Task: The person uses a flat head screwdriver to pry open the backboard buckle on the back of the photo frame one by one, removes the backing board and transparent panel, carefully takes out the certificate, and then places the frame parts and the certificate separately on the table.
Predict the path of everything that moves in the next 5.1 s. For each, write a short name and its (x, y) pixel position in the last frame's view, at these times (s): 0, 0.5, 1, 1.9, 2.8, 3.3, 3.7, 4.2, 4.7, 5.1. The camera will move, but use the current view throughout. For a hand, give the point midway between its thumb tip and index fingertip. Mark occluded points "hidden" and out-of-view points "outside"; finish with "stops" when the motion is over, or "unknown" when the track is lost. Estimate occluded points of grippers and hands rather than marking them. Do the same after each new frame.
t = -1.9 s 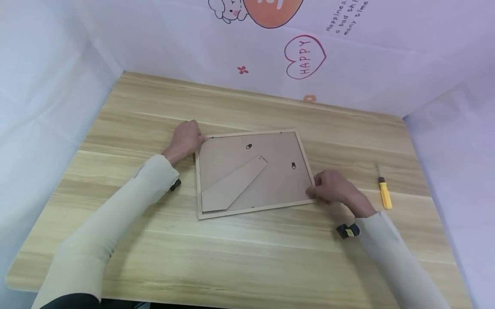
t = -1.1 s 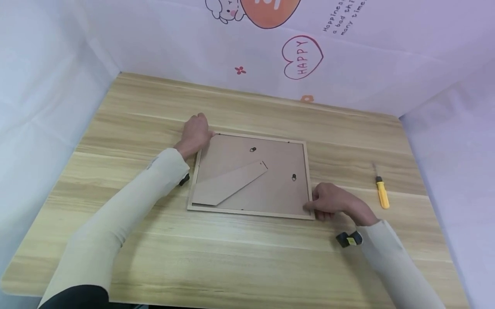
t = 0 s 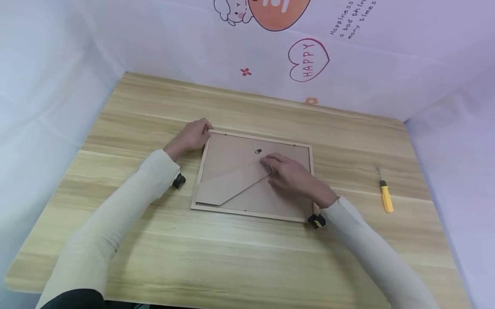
right hand: (270, 169) (268, 169) (269, 168) (269, 167) (267, 171) (266, 173) (266, 173) (265, 174) (299, 184) (317, 205)

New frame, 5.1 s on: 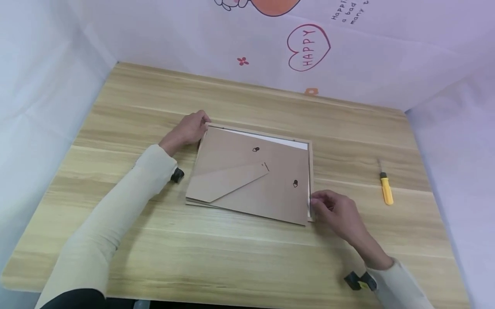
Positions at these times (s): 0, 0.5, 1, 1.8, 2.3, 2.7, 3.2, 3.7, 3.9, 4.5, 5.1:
brown backing board with stand: (251, 173) (250, 172) (250, 173) (251, 173) (251, 174) (252, 173) (256, 171) (287, 161) (308, 149) (354, 135) (369, 151)
right hand: (317, 199) (315, 196) (318, 195) (313, 192) (314, 191) (311, 186) (315, 185) (349, 186) (367, 185) (387, 185) (386, 195)

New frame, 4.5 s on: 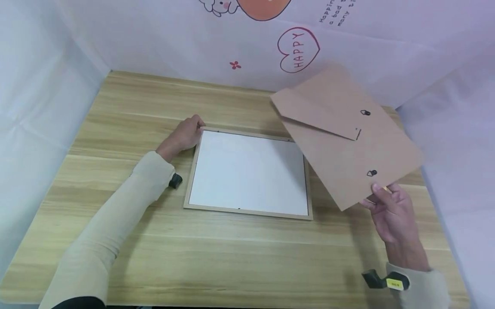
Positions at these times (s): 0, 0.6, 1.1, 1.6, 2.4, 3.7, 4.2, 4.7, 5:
brown backing board with stand: (345, 134) (360, 148) (360, 159) (354, 165) (349, 173) (348, 175) stops
right hand: (378, 181) (378, 191) (370, 201) (362, 205) (351, 213) (358, 223) (358, 226) (355, 223) (344, 212)

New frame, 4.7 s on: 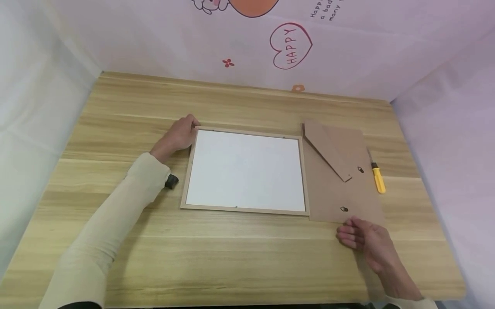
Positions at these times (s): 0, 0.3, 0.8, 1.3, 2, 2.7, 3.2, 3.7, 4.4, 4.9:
right hand: (352, 218) (340, 208) (300, 190) (295, 192) unknown

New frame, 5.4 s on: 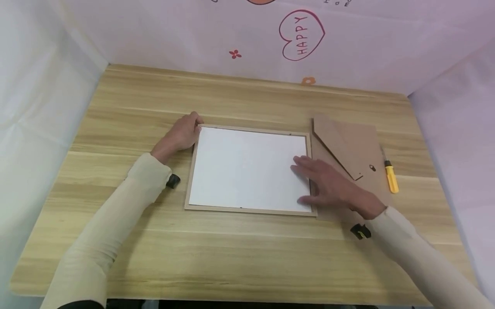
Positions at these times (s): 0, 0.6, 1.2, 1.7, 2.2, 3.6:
right hand: (300, 183) (305, 184) (305, 184) (305, 181) (305, 173) unknown

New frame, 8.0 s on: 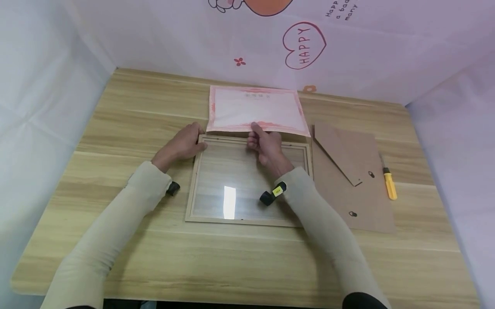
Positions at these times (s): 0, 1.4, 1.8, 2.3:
right hand: (257, 125) (235, 131) (238, 136) (243, 138)

